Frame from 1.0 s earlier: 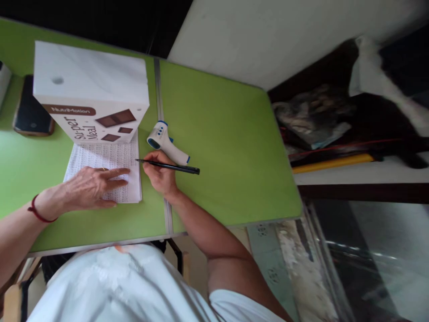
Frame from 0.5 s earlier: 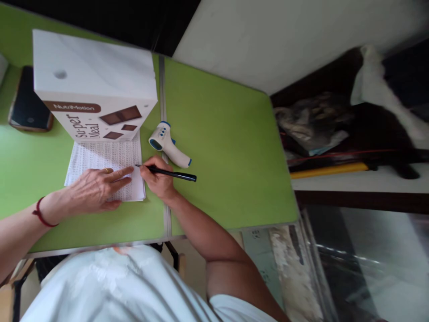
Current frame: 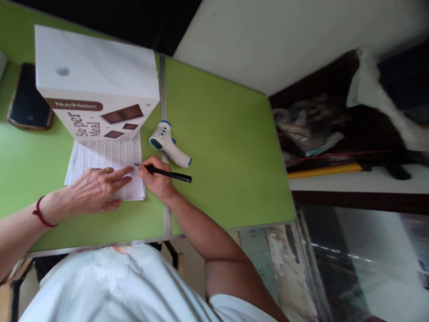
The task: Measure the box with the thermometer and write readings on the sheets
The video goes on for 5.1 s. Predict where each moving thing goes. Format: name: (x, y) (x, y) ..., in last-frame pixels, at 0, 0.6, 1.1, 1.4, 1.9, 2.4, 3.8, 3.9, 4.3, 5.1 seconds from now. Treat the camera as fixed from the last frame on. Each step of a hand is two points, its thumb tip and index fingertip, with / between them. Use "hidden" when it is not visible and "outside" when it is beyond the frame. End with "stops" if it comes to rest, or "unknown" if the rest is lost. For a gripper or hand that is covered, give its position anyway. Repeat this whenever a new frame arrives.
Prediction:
white NutriMotion Super Meal box: (99, 95) (99, 95) (99, 95) (99, 95) (99, 95) (99, 95) (100, 95) (103, 93) (106, 105) (107, 111)
black pen: (165, 173) (166, 173) (167, 172) (166, 173) (169, 171) (169, 172) (111, 200) (111, 200) (103, 194) (103, 194)
white and blue infrared thermometer: (168, 145) (168, 145) (168, 145) (168, 145) (168, 145) (168, 145) (168, 145) (168, 145) (168, 145) (149, 169)
left hand: (116, 198)/(128, 181) (116, 197)/(127, 180) (116, 197)/(127, 180) (117, 198)/(128, 180) (116, 198)/(128, 179) (117, 198)/(128, 180) (100, 133)/(79, 103) (97, 128)/(77, 102) (94, 133)/(90, 129) (93, 139)/(90, 123)
right hand: (140, 165)/(144, 171) (143, 165)/(146, 171) (142, 165)/(146, 172) (143, 165)/(147, 171) (145, 164)/(148, 171) (146, 164)/(149, 170) (124, 199)/(121, 195) (124, 199)/(121, 195) (122, 202)/(118, 191) (137, 190)/(134, 176)

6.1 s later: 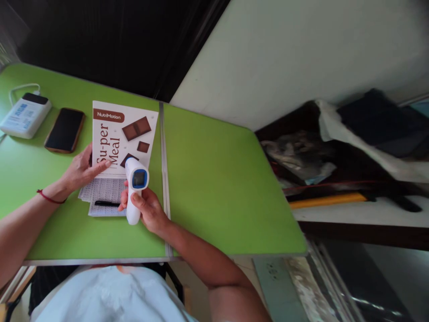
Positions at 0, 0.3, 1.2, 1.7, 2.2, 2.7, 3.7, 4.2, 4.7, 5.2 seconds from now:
white NutriMotion Super Meal box: (123, 140) (124, 141) (124, 141) (123, 140) (123, 140) (123, 140) (110, 124) (128, 116) (136, 121) (137, 124)
black pen: (114, 204) (114, 204) (114, 204) (114, 204) (114, 204) (114, 204) (114, 204) (114, 204) (114, 204) (128, 211)
white and blue infrared thermometer: (135, 189) (134, 189) (134, 189) (134, 189) (135, 189) (171, 163) (174, 172) stops
left hand: (111, 163)/(106, 151) (111, 165)/(106, 151) (111, 164)/(106, 152) (111, 164)/(105, 151) (112, 163)/(104, 151) (110, 164)/(103, 154) (106, 154)/(99, 144) (114, 146)/(108, 132) (119, 145)/(116, 129) (122, 188)/(123, 183)
right hand: (132, 196)/(127, 193) (130, 199)/(125, 194) (129, 200)/(125, 194) (130, 200)/(125, 195) (131, 201)/(126, 195) (164, 173)/(172, 161) (132, 209)/(132, 198) (130, 213)/(127, 204) (132, 210)/(128, 204) (143, 211)/(141, 211)

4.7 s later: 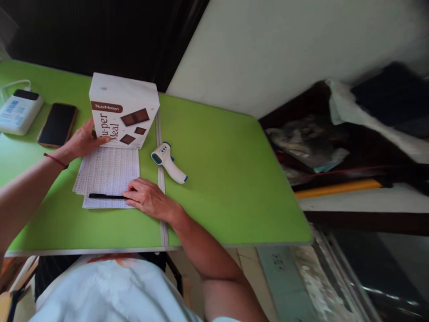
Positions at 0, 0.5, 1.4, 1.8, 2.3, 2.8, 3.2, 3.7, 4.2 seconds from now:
black pen: (113, 197) (120, 202) (165, 182) (163, 183) (162, 184) (163, 183) stops
left hand: (111, 139)/(108, 124) (115, 182)/(117, 177) (128, 203)/(134, 194) stops
right hand: (126, 203)/(123, 198) (136, 203)/(135, 203) (143, 176)/(145, 178) (142, 176)/(143, 181) (141, 177)/(143, 182) (143, 176)/(144, 181) stops

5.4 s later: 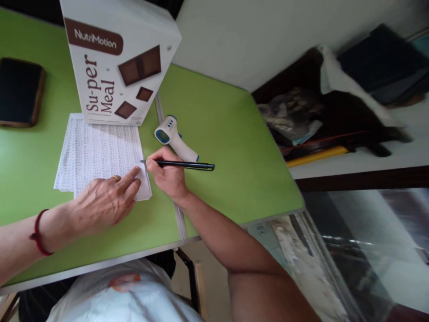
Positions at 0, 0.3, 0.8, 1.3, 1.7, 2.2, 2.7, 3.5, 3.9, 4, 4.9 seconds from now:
white NutriMotion Super Meal box: (118, 61) (118, 61) (118, 61) (115, 66) (118, 67) (125, 72) (125, 73) (125, 70) (125, 70) (125, 70) (105, 55)
black pen: (178, 164) (179, 163) (180, 164) (109, 190) stops
white and blue infrared thermometer: (175, 140) (175, 140) (175, 140) (175, 140) (175, 140) (210, 111) (139, 141) (141, 139) (142, 144) (143, 144) (176, 138)
left hand: (131, 195)/(133, 187) (131, 196)/(133, 187) (112, 175)/(107, 178) (104, 127)/(94, 78) (105, 113)/(95, 90) (110, 113)/(102, 94) (109, 112)/(103, 99) (111, 119)/(102, 97) (111, 121)/(100, 97) (111, 121)/(99, 95) (99, 106)/(67, 66)
right hand: (149, 159)/(151, 165) (150, 158)/(152, 164) (162, 158)/(157, 152) (129, 194)/(127, 187) (142, 168)/(140, 150) (185, 120)/(175, 121) (130, 144)/(128, 148) (129, 144)/(132, 152) (130, 149)/(132, 152) (129, 151)/(131, 153) (169, 148)/(177, 145)

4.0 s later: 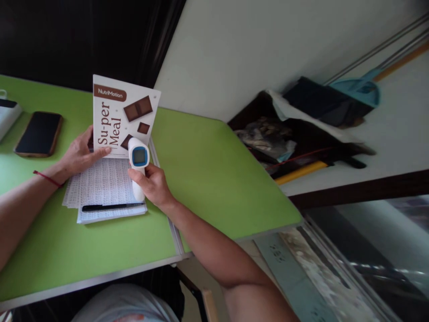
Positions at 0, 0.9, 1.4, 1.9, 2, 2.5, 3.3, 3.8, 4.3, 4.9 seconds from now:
white NutriMotion Super Meal box: (124, 117) (111, 109) (111, 112) stops
black pen: (113, 207) (113, 207) (113, 207) (131, 185) (187, 171) (174, 181) (167, 185) stops
white and blue infrared thermometer: (138, 165) (168, 161) (171, 166) stops
left hand: (114, 149)/(105, 132) (106, 140)/(85, 115) (99, 144)/(89, 120) (113, 152)/(109, 145) (122, 168)/(118, 167) (128, 214)/(142, 202) (129, 217)/(140, 200) (129, 215)/(140, 200) (128, 215)/(139, 198) (127, 213)/(139, 196)
right hand: (128, 171)/(130, 173) (163, 169)/(170, 167) (137, 207)/(137, 203) (149, 195)/(147, 197) (155, 180)/(157, 179) (146, 179)/(149, 183) (140, 183)/(146, 189) (141, 184)/(146, 188) (142, 183)/(146, 188) (144, 181)/(148, 187)

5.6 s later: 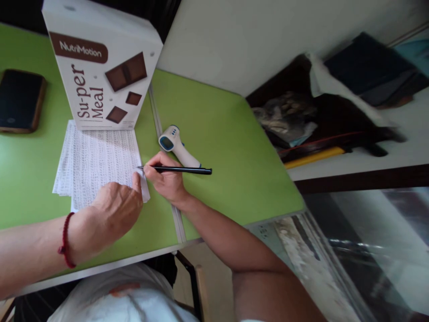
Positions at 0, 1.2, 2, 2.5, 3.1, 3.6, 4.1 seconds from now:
white NutriMotion Super Meal box: (103, 67) (103, 67) (103, 67) (103, 67) (101, 77) (113, 84) (115, 86)
black pen: (176, 169) (176, 168) (177, 165) (109, 194) (106, 199) stops
white and blue infrared thermometer: (178, 148) (178, 148) (178, 148) (178, 148) (178, 148) (178, 148) (175, 134)
left hand: (126, 199)/(139, 181) (125, 199)/(141, 179) (123, 199)/(139, 182) (134, 212)/(130, 213) (94, 122)/(78, 85) (101, 116)/(97, 106) (101, 122)/(94, 111)
right hand: (145, 165)/(149, 173) (146, 164)/(150, 171) (154, 156)/(154, 155) (129, 191)/(127, 186) (126, 195)/(124, 188) (153, 155)/(153, 149) (168, 138)/(161, 139)

